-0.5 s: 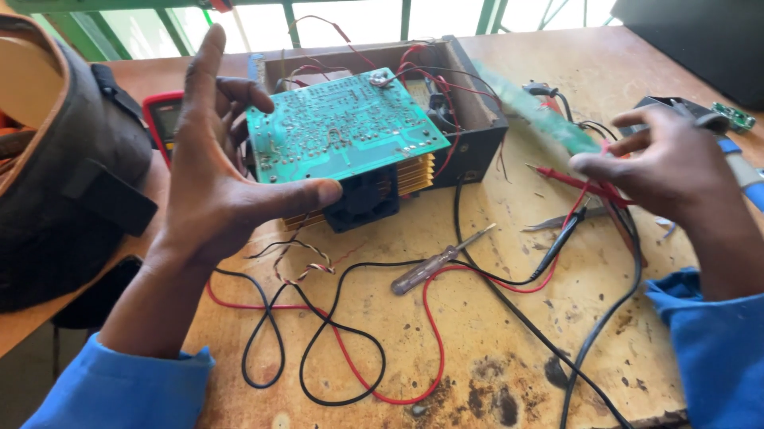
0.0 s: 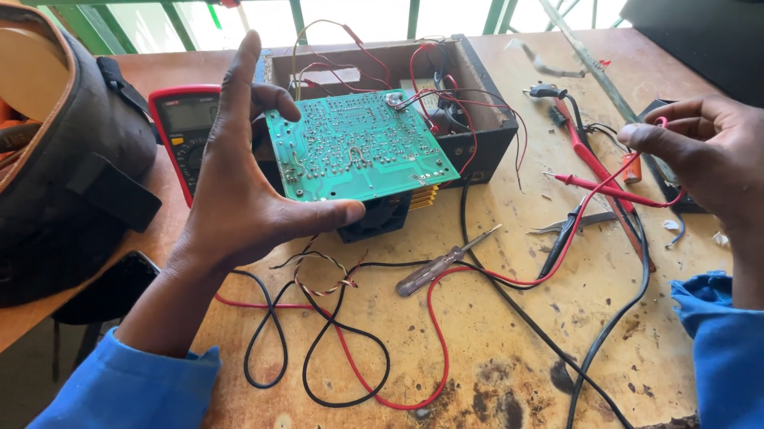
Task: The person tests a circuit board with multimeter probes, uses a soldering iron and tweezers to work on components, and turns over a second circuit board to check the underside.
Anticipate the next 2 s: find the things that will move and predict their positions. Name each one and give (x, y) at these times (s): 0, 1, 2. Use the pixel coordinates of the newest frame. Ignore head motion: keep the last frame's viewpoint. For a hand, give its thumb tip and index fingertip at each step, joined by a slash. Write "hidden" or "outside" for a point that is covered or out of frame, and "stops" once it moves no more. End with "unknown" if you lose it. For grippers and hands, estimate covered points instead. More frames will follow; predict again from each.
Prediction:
large green circuit board with heatsink and fan: (358, 145) (380, 153) (380, 153)
small green circuit board: (546, 130) (549, 153) (549, 153)
clear-handled screwdriver: (442, 265) (442, 265) (535, 168)
left hand: (358, 210)/(244, 37) (185, 75)/(161, 21) (254, 156)/(126, 64)
right hand: (623, 130)/(648, 126) (536, 214)/(539, 186) (549, 182)/(554, 170)

